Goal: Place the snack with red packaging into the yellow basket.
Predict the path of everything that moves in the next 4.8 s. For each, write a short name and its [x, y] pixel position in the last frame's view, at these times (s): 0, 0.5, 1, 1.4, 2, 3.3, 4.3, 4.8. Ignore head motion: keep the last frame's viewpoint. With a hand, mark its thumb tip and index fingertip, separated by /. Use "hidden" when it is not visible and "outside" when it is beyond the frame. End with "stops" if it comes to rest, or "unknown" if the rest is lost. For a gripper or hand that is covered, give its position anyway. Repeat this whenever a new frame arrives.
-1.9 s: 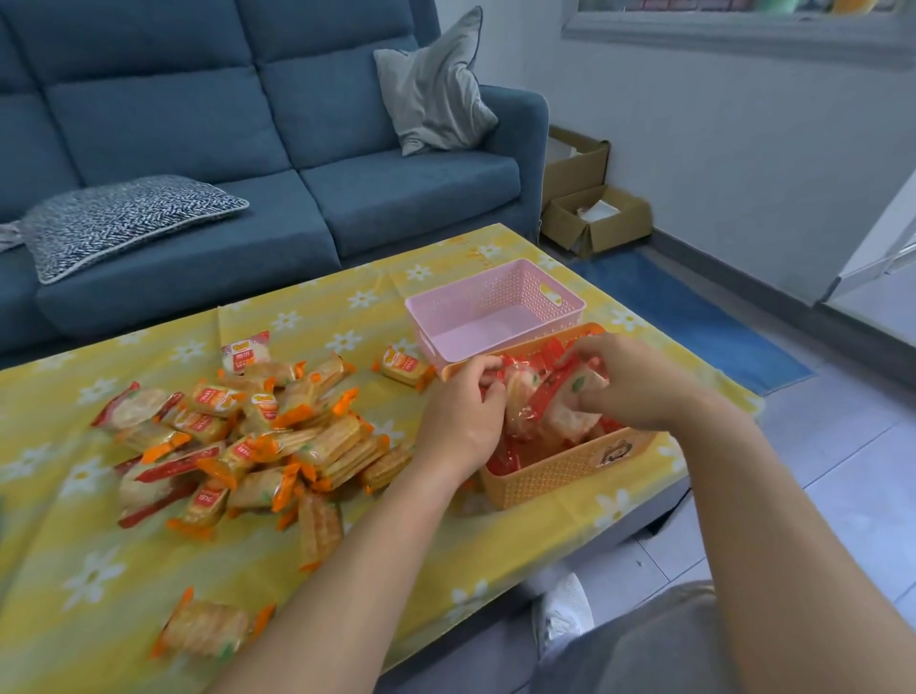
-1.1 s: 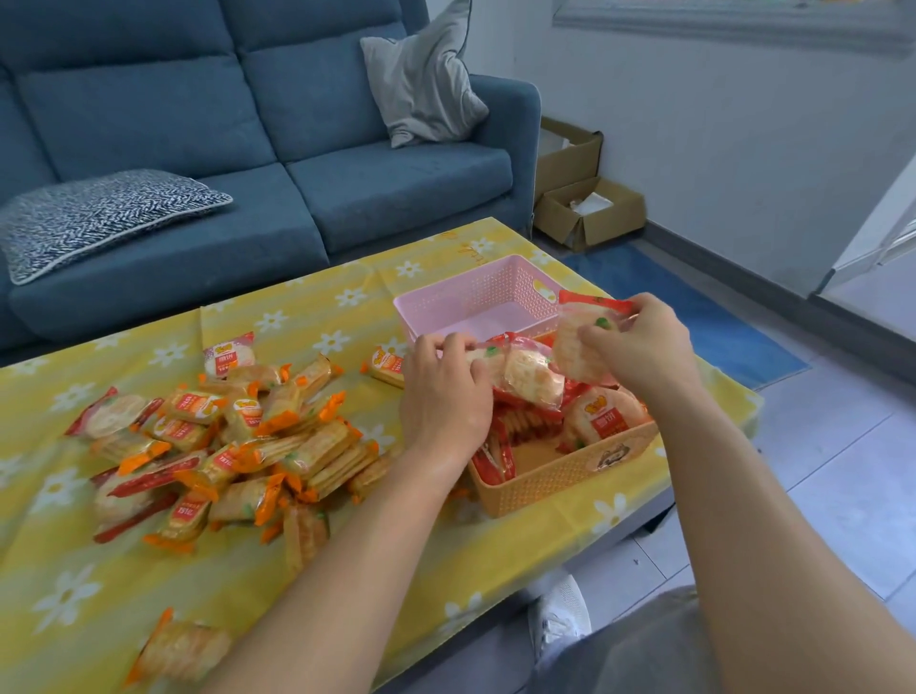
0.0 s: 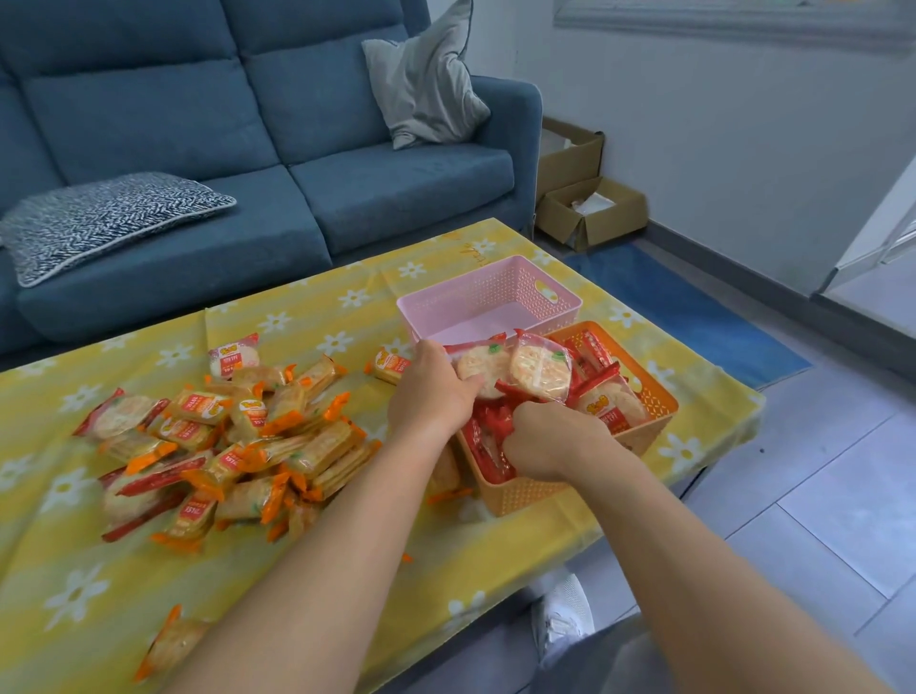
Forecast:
bunch of red-edged rice cracker packs: [515, 368] [540, 387] [541, 361] [543, 359] [561, 367] hidden hidden hidden
left hand: [482, 372]/[442, 352] [494, 358]/[499, 329] [514, 426]/[503, 419] [537, 365]/[503, 343] [520, 370]/[513, 353] [543, 422]/[541, 413] [587, 422]/[584, 374] [555, 400]/[574, 379]
right hand: [509, 435]/[522, 454] [519, 332]/[515, 295] [544, 395]/[556, 400] [578, 386]/[581, 400] [565, 349]/[566, 343] [601, 404]/[584, 400] [598, 380]/[563, 380] [581, 423]/[605, 445]

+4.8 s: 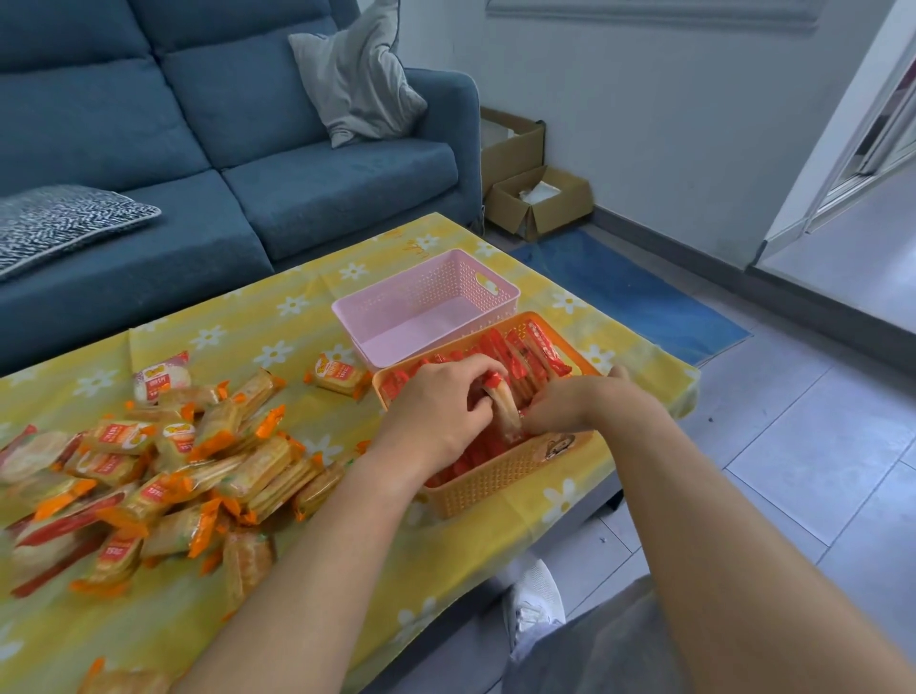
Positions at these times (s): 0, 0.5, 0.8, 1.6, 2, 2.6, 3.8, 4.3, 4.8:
stack of red-edged rice cracker packs: [54, 544] [54, 544] [54, 544] [54, 544] [54, 544] [54, 544] [52, 544] [20, 561] outside
red-edged round rice cracker pack: [32, 456] [32, 456] [32, 456] [32, 456] [32, 456] [32, 456] [32, 456] [32, 456] [10, 463]
left hand: [489, 394]/[506, 371] [508, 418]/[522, 400] [474, 401]/[501, 379] [504, 379]/[513, 362] [483, 384]/[493, 354] [109, 548]/[128, 514] outside outside outside
right hand: [520, 414]/[546, 434] [551, 353]/[560, 372] [520, 367]/[544, 399] [558, 342]/[552, 347] [512, 377]/[522, 360] [241, 491]/[237, 441] [60, 518]/[91, 514] [2, 533]/[3, 540] outside/[33, 432]

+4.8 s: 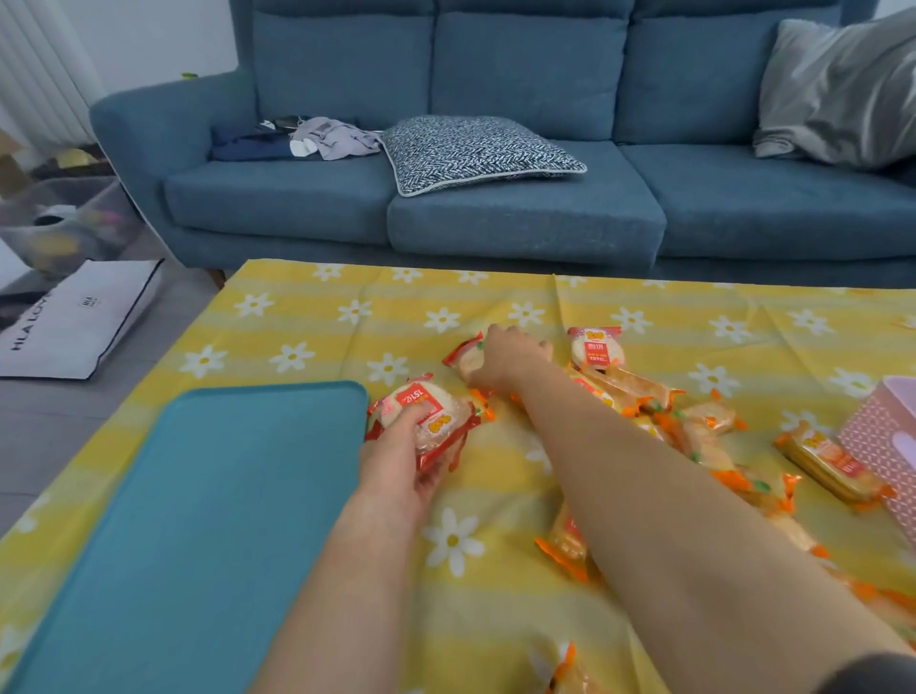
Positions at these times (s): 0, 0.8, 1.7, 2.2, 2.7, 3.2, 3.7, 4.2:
stack of red-edged rice cracker packs: [422, 418] [497, 383] [545, 402] [524, 416] outside outside outside outside
red-edged round rice cracker pack: [475, 358] [586, 317] hidden hidden hidden hidden hidden hidden
red-edged round rice cracker pack: [595, 348] [599, 302] hidden hidden hidden hidden hidden hidden
left hand: [437, 405]/[430, 406] [518, 393]/[511, 377] [580, 376]/[566, 371] [568, 395]/[551, 394] outside outside outside outside
right hand: [470, 373]/[496, 340] [594, 323]/[608, 291] [552, 537]/[559, 451] [774, 526]/[766, 456] outside outside outside outside

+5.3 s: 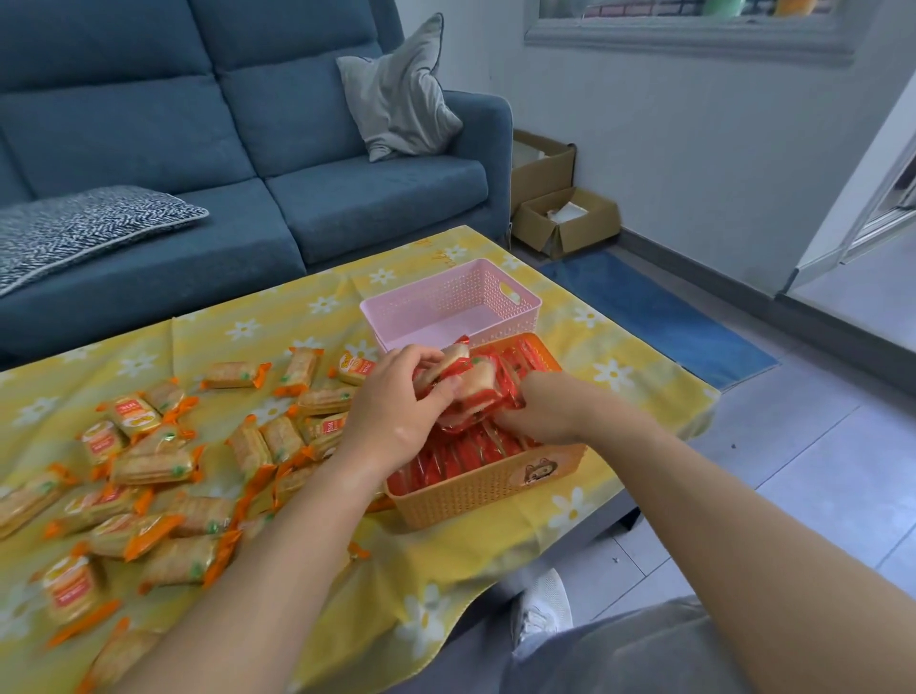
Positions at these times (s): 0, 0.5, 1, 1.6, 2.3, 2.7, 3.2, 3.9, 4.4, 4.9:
stack of red-edged rice cracker packs: [465, 386] [468, 372] [480, 391] [466, 385] [459, 378] [487, 365] [477, 395] [468, 394] [471, 368] [528, 351]
left hand: [454, 373]/[444, 360] [456, 325]/[456, 321] [481, 423]/[472, 368] [463, 385]/[455, 366] [454, 361]/[444, 345] [496, 376]/[466, 356] [517, 388]/[506, 377] [484, 414]/[472, 384] [480, 374]/[472, 357] [482, 342]/[526, 350]
right hand: [499, 412]/[527, 427] [486, 356]/[467, 295] [557, 366]/[527, 358] [532, 374]/[534, 373] [528, 408]/[537, 428] [524, 308]/[517, 327] [579, 338]/[557, 322] [540, 369]/[542, 351] [559, 403]/[555, 421] [502, 330]/[520, 325]

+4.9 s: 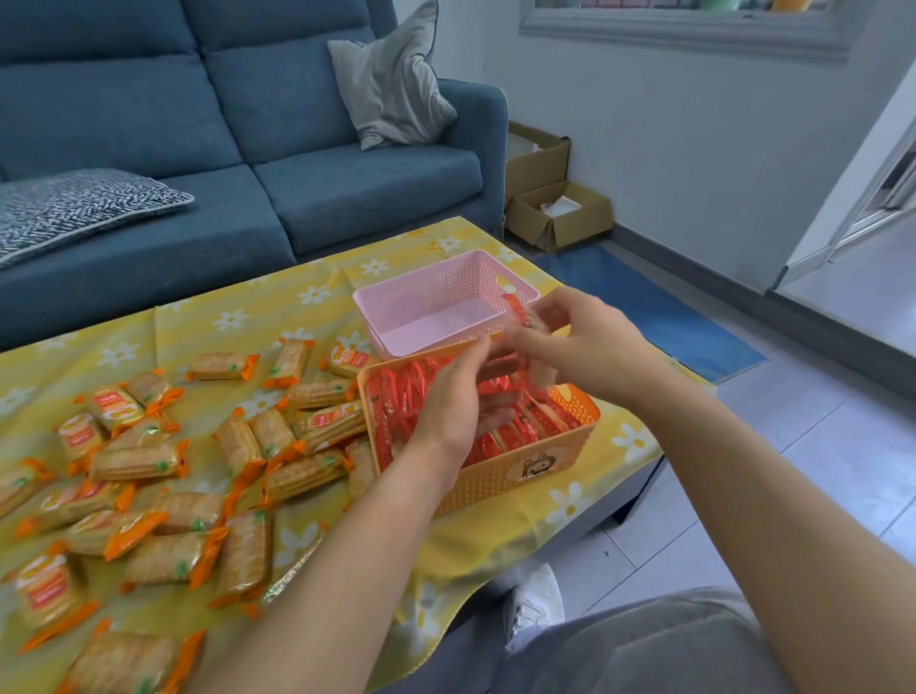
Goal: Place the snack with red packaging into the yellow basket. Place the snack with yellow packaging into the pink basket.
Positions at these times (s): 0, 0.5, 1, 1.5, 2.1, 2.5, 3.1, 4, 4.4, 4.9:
orange-yellow plastic basket: [479, 426] [472, 415] [471, 415] [472, 416] [481, 430] [395, 385] [255, 266] [433, 295] stops
pink plastic basket: [444, 302] [444, 302] [444, 302] [444, 302] [444, 302] [444, 302] [477, 330] [500, 379] stops
stack of red-edged rice cracker packs: [530, 343] [576, 355] [572, 375] [553, 402] hidden hidden hidden hidden hidden hidden
left hand: [482, 334]/[527, 342] [567, 371]/[543, 354] [555, 402]/[563, 400] [507, 390]/[522, 383] [395, 416]/[406, 439] [275, 378]/[292, 399] [156, 295]/[170, 298] [364, 311]/[365, 315] [206, 437]/[217, 435] [201, 621]/[206, 490]
right hand: [503, 322]/[521, 317] [597, 326]/[550, 324] [592, 354]/[558, 346] [563, 387]/[543, 378] [547, 392]/[565, 413] [536, 307]/[500, 321] [414, 367]/[416, 356] [388, 371]/[396, 354] [300, 435]/[310, 422] [312, 425]/[343, 352]

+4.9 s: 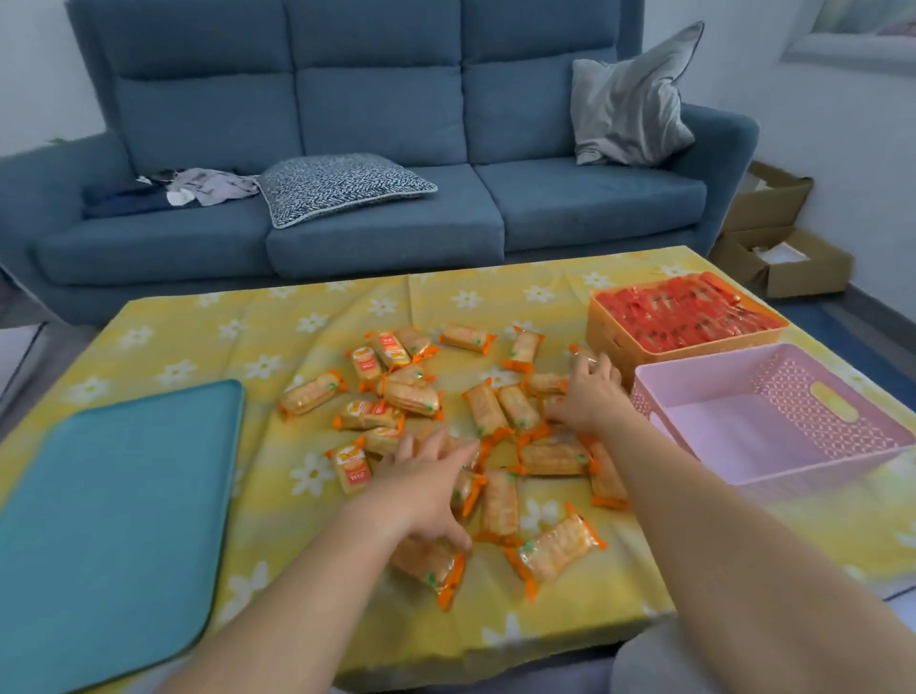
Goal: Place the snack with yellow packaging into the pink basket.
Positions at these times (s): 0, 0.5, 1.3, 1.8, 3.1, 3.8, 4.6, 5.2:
yellow-orange cracker pack: [584, 361] [533, 385] [514, 389] [491, 378] hidden hidden hidden hidden
bunch of yellow-orange cracker packs: [498, 415] [477, 427] [479, 428] [479, 422] [706, 417] [685, 440] [683, 438] [689, 446]
left hand: [469, 542]/[475, 438] [427, 504]/[448, 440] [467, 452]/[421, 390] [471, 412]/[434, 393] [719, 323]/[713, 330] [668, 419]/[659, 379] [666, 385]/[653, 356] [674, 410]/[675, 349]
right hand: [551, 411]/[586, 354] [522, 443]/[537, 377] [519, 440]/[525, 377] [478, 412]/[489, 387] [794, 333]/[768, 342] [695, 422]/[720, 423] [672, 421]/[675, 425] [688, 403]/[682, 394]

